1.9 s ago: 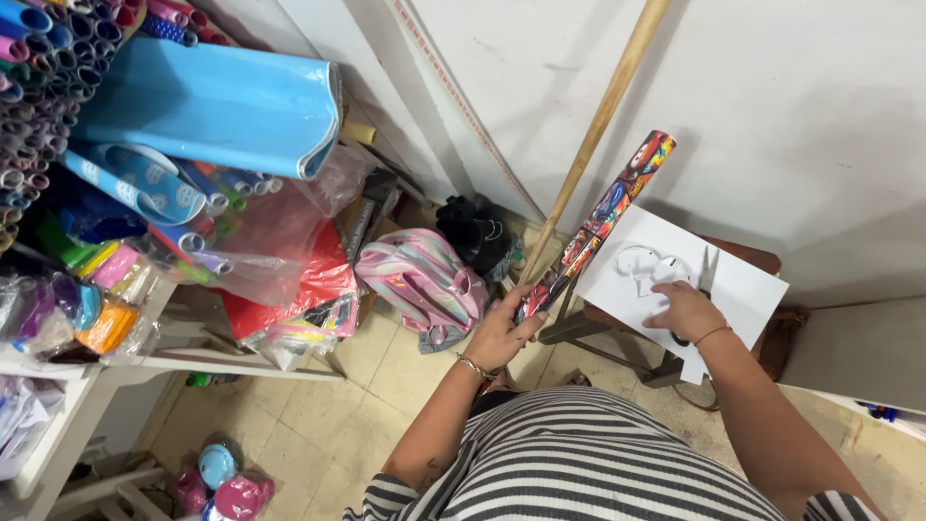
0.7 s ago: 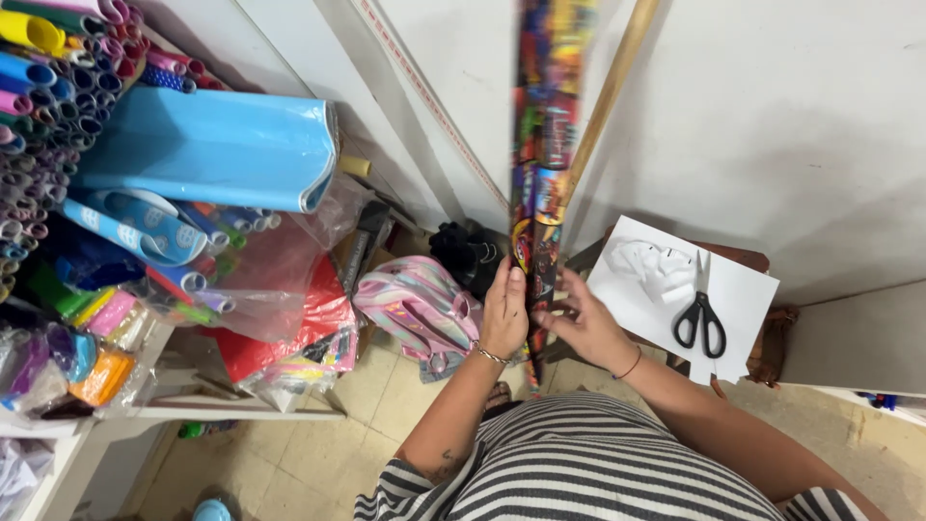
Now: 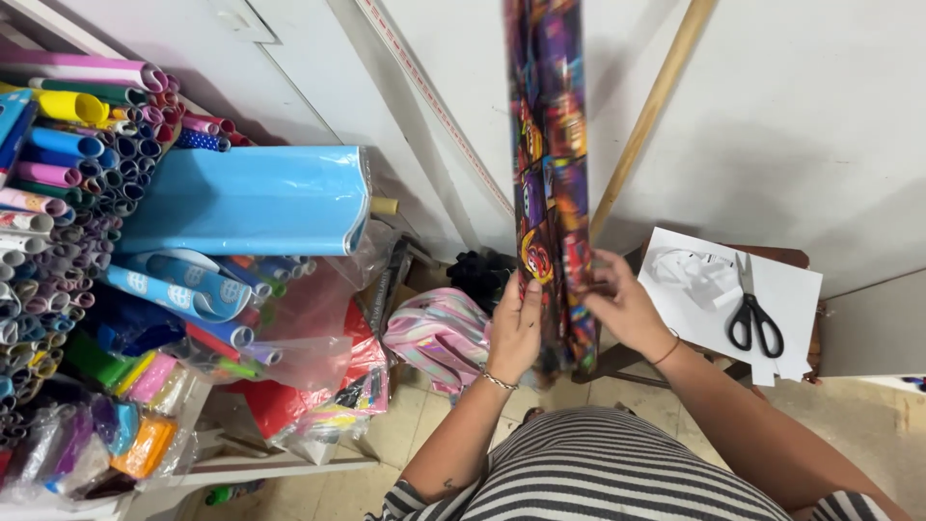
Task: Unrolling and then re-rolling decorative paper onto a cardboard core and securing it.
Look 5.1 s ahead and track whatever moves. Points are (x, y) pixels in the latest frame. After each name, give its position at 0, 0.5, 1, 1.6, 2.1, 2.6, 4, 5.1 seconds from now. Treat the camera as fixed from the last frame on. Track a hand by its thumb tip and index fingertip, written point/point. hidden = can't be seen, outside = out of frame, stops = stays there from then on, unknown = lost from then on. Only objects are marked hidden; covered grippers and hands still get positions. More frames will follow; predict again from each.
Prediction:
bundle of cartoon car wrapping paper sheets: (551, 188) (580, 221) (513, 229) (513, 249) (500, 246) (487, 250) (512, 251) (511, 235)
left hand: (535, 280)/(534, 258) (526, 300)/(529, 272) (422, 273)/(425, 255) (430, 267)/(430, 257) (447, 271)/(450, 258) (461, 282)/(432, 251) (507, 296)/(505, 280) (504, 294)/(499, 279)
right hand: (584, 301)/(594, 252) (555, 297)/(578, 264) (592, 271)/(603, 266) (609, 276)/(599, 285) (561, 314)/(550, 312) (509, 332)/(510, 336) (529, 312)/(531, 304) (535, 309)/(539, 313)

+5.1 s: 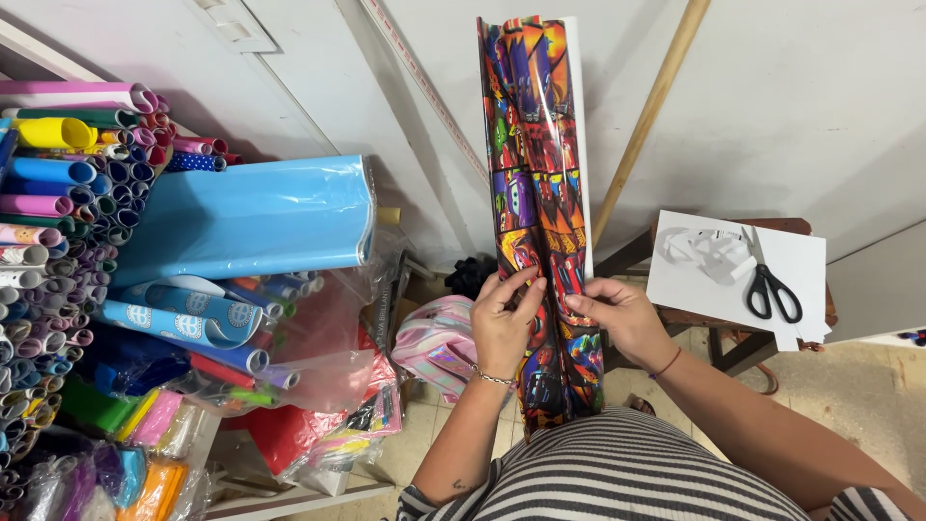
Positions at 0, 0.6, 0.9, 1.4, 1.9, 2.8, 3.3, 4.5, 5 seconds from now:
bundle of cartoon car wrapping paper sheets: (540, 224) (536, 224) (534, 223) (536, 219) (537, 222) (522, 235) (483, 270) (475, 272) (458, 253)
single cartoon car wrapping paper sheet: hidden hidden hidden hidden hidden hidden (599, 216) (503, 240) (546, 213)
left hand: (541, 283)/(535, 268) (551, 287)/(530, 265) (549, 285)/(529, 266) (545, 285)/(527, 267) (542, 291)/(526, 273) (511, 287)/(513, 275) (457, 287)/(460, 281) (496, 272)/(485, 267) (489, 285)/(478, 264)
right hand: (569, 297)/(573, 300) (566, 299)/(566, 303) (564, 298)/(562, 302) (552, 298)/(550, 305) (552, 298)/(549, 305) (542, 332)/(534, 314) (693, 232)/(699, 229) (538, 304)/(521, 289) (608, 249)/(623, 264)

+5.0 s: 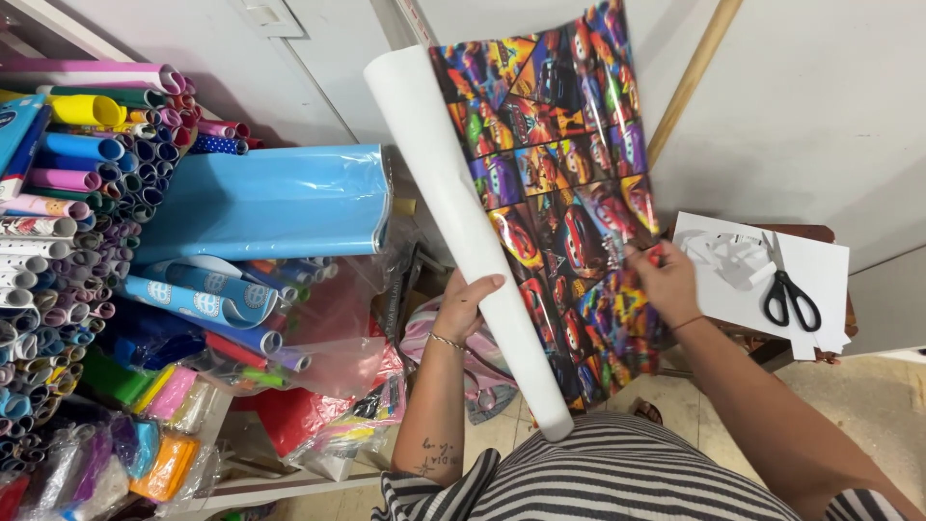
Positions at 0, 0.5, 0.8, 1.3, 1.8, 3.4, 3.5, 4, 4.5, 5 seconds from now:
bundle of cartoon car wrapping paper sheets: (475, 246) (470, 275) (488, 277) (476, 331) (450, 309) (271, 215) (257, 202) stops
single cartoon car wrapping paper sheet: (564, 210) (622, 203) (704, 192) (776, 195) (677, 189) (564, 198) (528, 196) (478, 290) (577, 418) (629, 468)
left hand: (504, 279)/(493, 258) (477, 287)/(478, 270) (496, 305)/(483, 282) (493, 360)/(471, 339) (459, 340)/(405, 308) (249, 218)/(251, 240) (252, 224)/(222, 249) (345, 256)/(300, 191) (465, 359)/(471, 341) (413, 445)/(406, 407)
right hand: (626, 249)/(640, 265) (750, 211)/(767, 223) (883, 201)/(892, 191) outside/(910, 177) (813, 197)/(784, 196) (664, 229)/(668, 211) (614, 208)/(621, 174) (621, 337)/(618, 314) (642, 494)/(614, 419) outside/(775, 508)

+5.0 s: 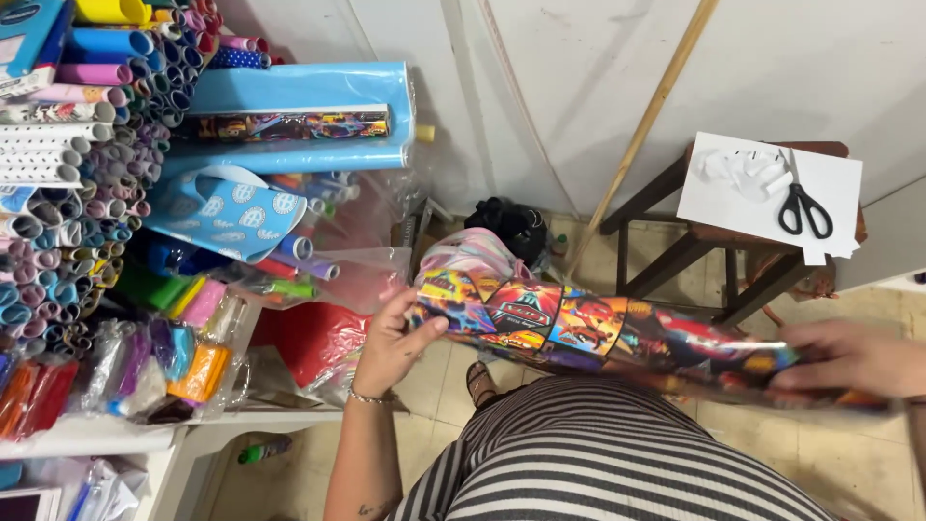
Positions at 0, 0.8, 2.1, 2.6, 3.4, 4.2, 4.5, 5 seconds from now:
single cartoon car wrapping paper sheet: (637, 340) (587, 369) (673, 391) (644, 412) (653, 401) (642, 392) (631, 381) (633, 389)
left hand: (443, 324)/(436, 293) (442, 324)/(439, 295) (579, 419)/(541, 376) (561, 399)/(576, 375) (562, 404)/(559, 390) (548, 396)/(559, 371) (554, 395)/(558, 378) (554, 375)/(565, 369)
right hand: (780, 385)/(762, 378) (694, 434)/(671, 374) (716, 413)/(754, 406) (714, 452)/(738, 467) (694, 425)/(719, 418) (695, 422)/(720, 422) (698, 397)/(714, 398) (700, 425)/(705, 434)

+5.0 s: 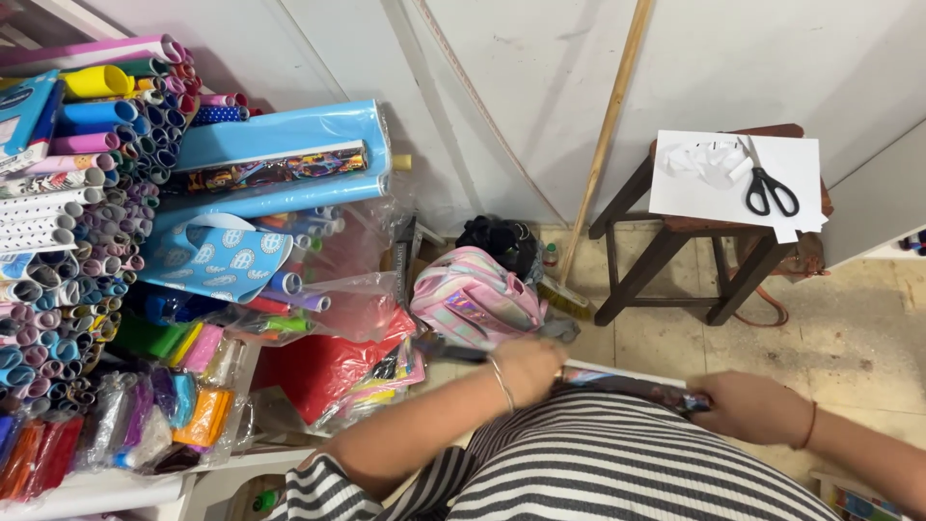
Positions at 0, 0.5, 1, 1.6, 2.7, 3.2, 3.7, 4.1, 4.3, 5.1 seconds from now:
single cartoon car wrapping paper sheet: (622, 385) (626, 388) (623, 380) (621, 381) (630, 386) (575, 365) (562, 356) (558, 345) (579, 341) (606, 331)
left hand: (544, 380)/(554, 373) (560, 371)/(561, 367) (552, 394)/(551, 374) (555, 386)/(554, 377) (554, 397)/(558, 387) (549, 356)/(533, 343) (502, 373)/(501, 361) (512, 341)/(516, 331) (523, 353)/(530, 341) (548, 348)/(547, 343)
right hand: (691, 413)/(698, 422) (711, 427)/(708, 427) (683, 397)/(703, 403) (684, 388)/(698, 392) (675, 399)/(695, 391) (647, 395)/(653, 398) (607, 368)/(619, 360) (623, 370)/(631, 372) (640, 356)/(642, 344) (666, 341)/(676, 334)

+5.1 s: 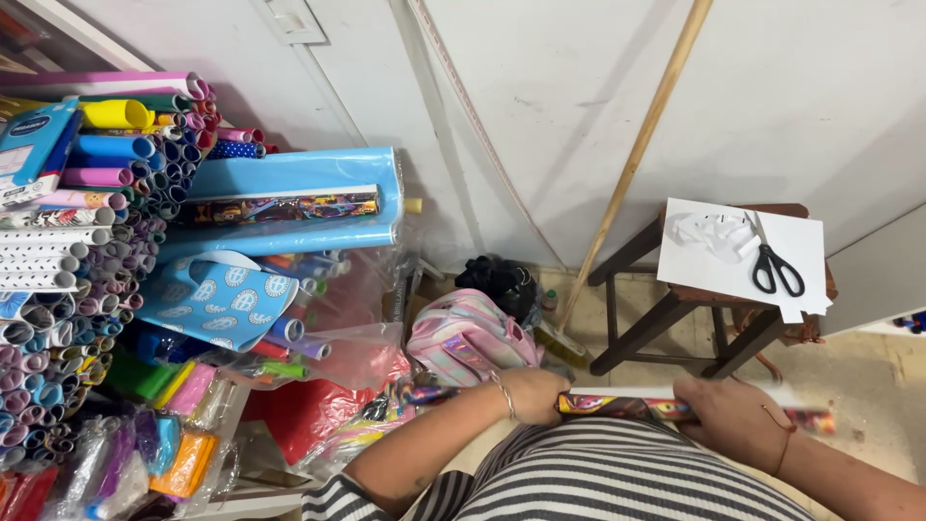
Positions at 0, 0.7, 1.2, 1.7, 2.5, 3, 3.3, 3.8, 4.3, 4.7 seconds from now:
single cartoon car wrapping paper sheet: (618, 405) (632, 396) (636, 376) (648, 429) (646, 416) (610, 399) (626, 388) (523, 333) (460, 232) (444, 230)
left hand: (558, 420)/(557, 413) (584, 407)/(570, 394) (582, 358)/(578, 359) (572, 445)/(577, 430) (571, 403)/(567, 401) (568, 377)/(571, 374) (597, 405)/(584, 380) (528, 351)/(516, 331) (484, 209)/(481, 232) (469, 213)/(464, 234)
right hand: (679, 420)/(689, 413) (691, 412)/(701, 413) (694, 379)/(702, 377) (700, 446)/(708, 438) (700, 440)/(711, 428) (690, 433)/(718, 437) (677, 394)/(689, 394) (786, 310)/(823, 324) (681, 291)/(636, 300) (652, 312)/(619, 300)

